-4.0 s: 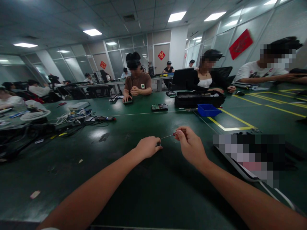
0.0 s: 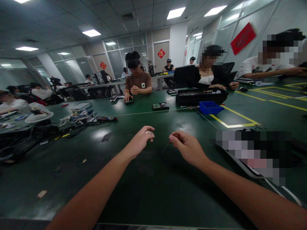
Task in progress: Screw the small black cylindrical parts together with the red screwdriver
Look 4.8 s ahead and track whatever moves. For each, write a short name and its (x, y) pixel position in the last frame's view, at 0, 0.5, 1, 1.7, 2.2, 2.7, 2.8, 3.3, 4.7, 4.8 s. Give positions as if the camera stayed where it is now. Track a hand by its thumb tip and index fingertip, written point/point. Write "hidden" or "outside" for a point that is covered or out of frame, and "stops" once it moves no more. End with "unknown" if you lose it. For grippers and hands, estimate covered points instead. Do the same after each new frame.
red screwdriver: (170, 142) (174, 135) (171, 138) (171, 141) (175, 135) (173, 136) stops
black cylindrical part: (149, 135) (156, 144) (155, 142) (155, 142) (154, 140) (155, 141) stops
left hand: (151, 138)/(154, 131) (159, 148)/(162, 140) (159, 147)/(161, 138) (159, 147)/(160, 138) (158, 144)/(160, 135) (159, 146)/(160, 136) stops
right hand: (170, 136)/(169, 139) (178, 130)/(175, 131) (172, 136)/(172, 137) (175, 135)/(169, 135) (180, 126)/(178, 131) (176, 130)/(173, 132) (175, 131)/(173, 135) (175, 132)/(174, 132) (175, 133)/(173, 135) (175, 133)/(173, 136)

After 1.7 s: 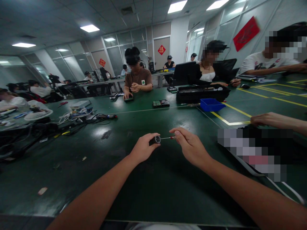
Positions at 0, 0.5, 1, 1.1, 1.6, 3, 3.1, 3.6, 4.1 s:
red screwdriver: (172, 138) (176, 133) (173, 133) (173, 134) (173, 134) (172, 135) (174, 135) (175, 134) (176, 133)
black cylindrical part: (155, 140) (154, 137) (155, 139) (155, 140) (155, 140) (155, 140) (155, 141) (148, 133) (155, 133)
left hand: (159, 144)/(160, 136) (158, 141)/(160, 132) (159, 143)/(160, 134) (159, 144)/(161, 134) (159, 143)/(160, 134) (158, 144)/(160, 135) (158, 144)/(160, 135) (152, 135)/(152, 128) (159, 136)/(159, 134)
right hand: (175, 132)/(170, 133) (181, 124)/(178, 129) (177, 127)/(174, 129) (175, 128)/(174, 132) (176, 129)/(174, 129) (176, 130)/(173, 133) (176, 130)/(173, 133) (178, 129)/(175, 132) (178, 128)/(175, 131)

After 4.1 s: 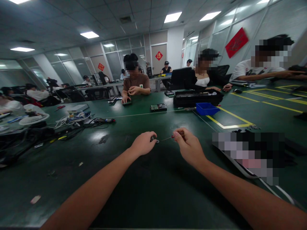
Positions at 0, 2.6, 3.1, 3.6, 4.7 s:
black cylindrical part: hidden hidden hidden (24, 159) (153, 147)

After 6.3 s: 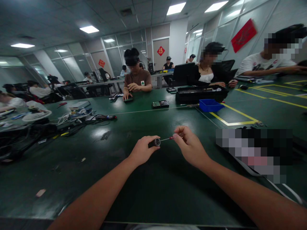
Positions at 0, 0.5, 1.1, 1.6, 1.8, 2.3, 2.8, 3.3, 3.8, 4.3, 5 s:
red screwdriver: (171, 138) (174, 133) (172, 137) (171, 138) (171, 134) (173, 134) (171, 136) (173, 134) (176, 134) stops
black cylindrical part: (155, 143) (155, 142) (154, 142) (153, 141) (153, 140) (155, 141) (155, 141) (155, 142) (155, 141) (149, 140) (156, 148)
small round cap: hidden hidden hidden hidden hidden hidden hidden (158, 142) (160, 149) (163, 157) (161, 149)
left hand: (158, 147)/(160, 138) (159, 146)/(161, 137) (158, 146)/(160, 137) (157, 145)/(159, 137) (158, 143)/(159, 135) (157, 145)/(160, 136) (157, 145)/(160, 136) (158, 146)/(160, 137) (159, 145)/(159, 137) (159, 140)/(155, 142) (162, 152)/(162, 149)
right hand: (173, 135)/(173, 133) (177, 126)/(176, 129) (173, 135)/(171, 134) (174, 133)/(170, 134) (175, 129)/(173, 131) (177, 127)/(175, 131) (172, 131)/(171, 133) (177, 129)/(174, 131) stops

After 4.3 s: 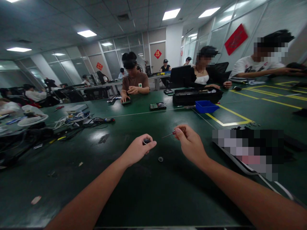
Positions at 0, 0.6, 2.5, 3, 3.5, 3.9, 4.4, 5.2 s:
red screwdriver: (173, 133) (172, 134) (171, 136) (170, 137) (170, 138) (169, 139) (171, 142) (168, 137)
black cylindrical part: (146, 142) (154, 150) hidden hidden hidden hidden hidden hidden
black cylindrical part: hidden hidden hidden hidden (35, 156) (111, 130) (152, 144) (151, 143)
small round cap: (161, 159) (158, 151) hidden hidden hidden hidden hidden hidden
left hand: (156, 142)/(153, 144) (160, 154)/(160, 151) unknown
right hand: (176, 129)/(174, 131) (175, 129)/(172, 132) (173, 131)/(170, 134) (172, 131)/(170, 134) (171, 132)/(169, 135) (170, 133)/(168, 137) (170, 134)/(169, 138) (170, 133)/(168, 135)

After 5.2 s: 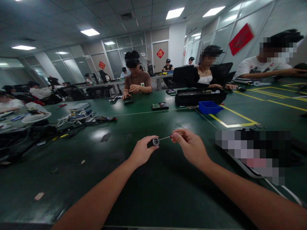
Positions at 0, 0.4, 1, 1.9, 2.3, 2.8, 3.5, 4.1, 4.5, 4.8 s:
right hand: (173, 133)/(171, 135) (170, 138)/(171, 140) (172, 138)/(167, 140) (180, 127)/(178, 131) (177, 131)/(174, 133) (175, 132)/(173, 134) (174, 137)/(171, 142) (174, 138)/(173, 134) (179, 127)/(177, 132) (177, 129)/(175, 132)

